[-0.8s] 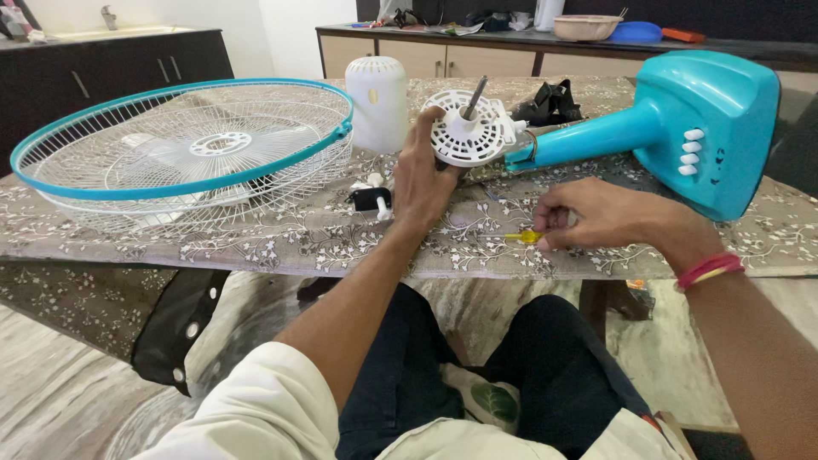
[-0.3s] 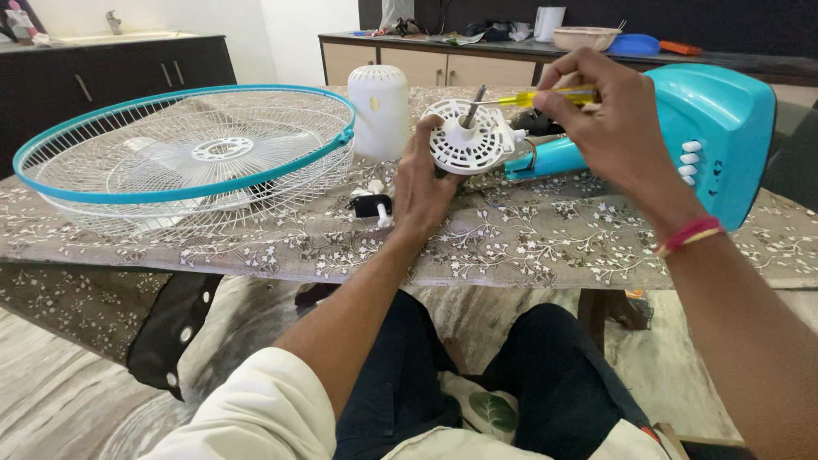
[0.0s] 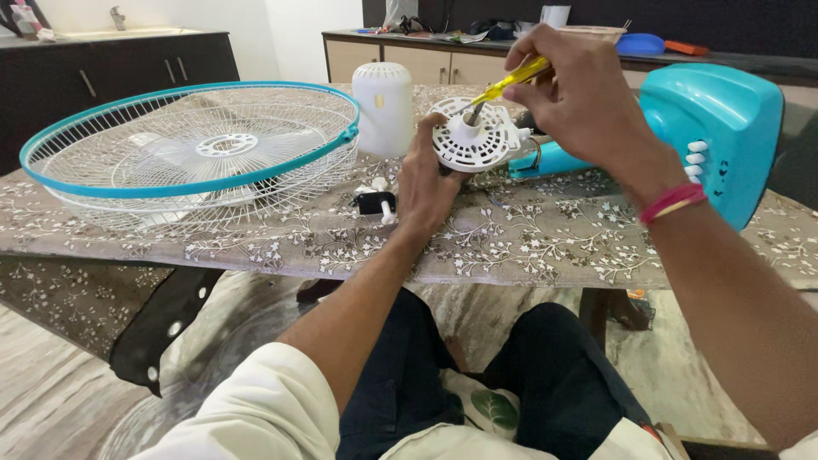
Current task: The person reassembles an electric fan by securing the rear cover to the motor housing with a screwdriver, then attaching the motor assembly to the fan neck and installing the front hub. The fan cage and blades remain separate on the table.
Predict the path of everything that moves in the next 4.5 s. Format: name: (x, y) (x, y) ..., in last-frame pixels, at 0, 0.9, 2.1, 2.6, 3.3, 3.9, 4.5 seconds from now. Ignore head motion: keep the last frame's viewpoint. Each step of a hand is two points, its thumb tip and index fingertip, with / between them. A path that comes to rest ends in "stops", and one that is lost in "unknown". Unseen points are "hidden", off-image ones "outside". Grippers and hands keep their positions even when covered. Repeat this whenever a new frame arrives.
yellow-handled screwdriver: (502, 87) (480, 90) (474, 88) (464, 90) stops
right hand: (506, 93)/(518, 69) (484, 86)/(488, 56) (468, 65)/(464, 37) (454, 79)/(450, 34) (456, 71)/(452, 34) (459, 66)/(450, 35) (445, 79)/(457, 35)

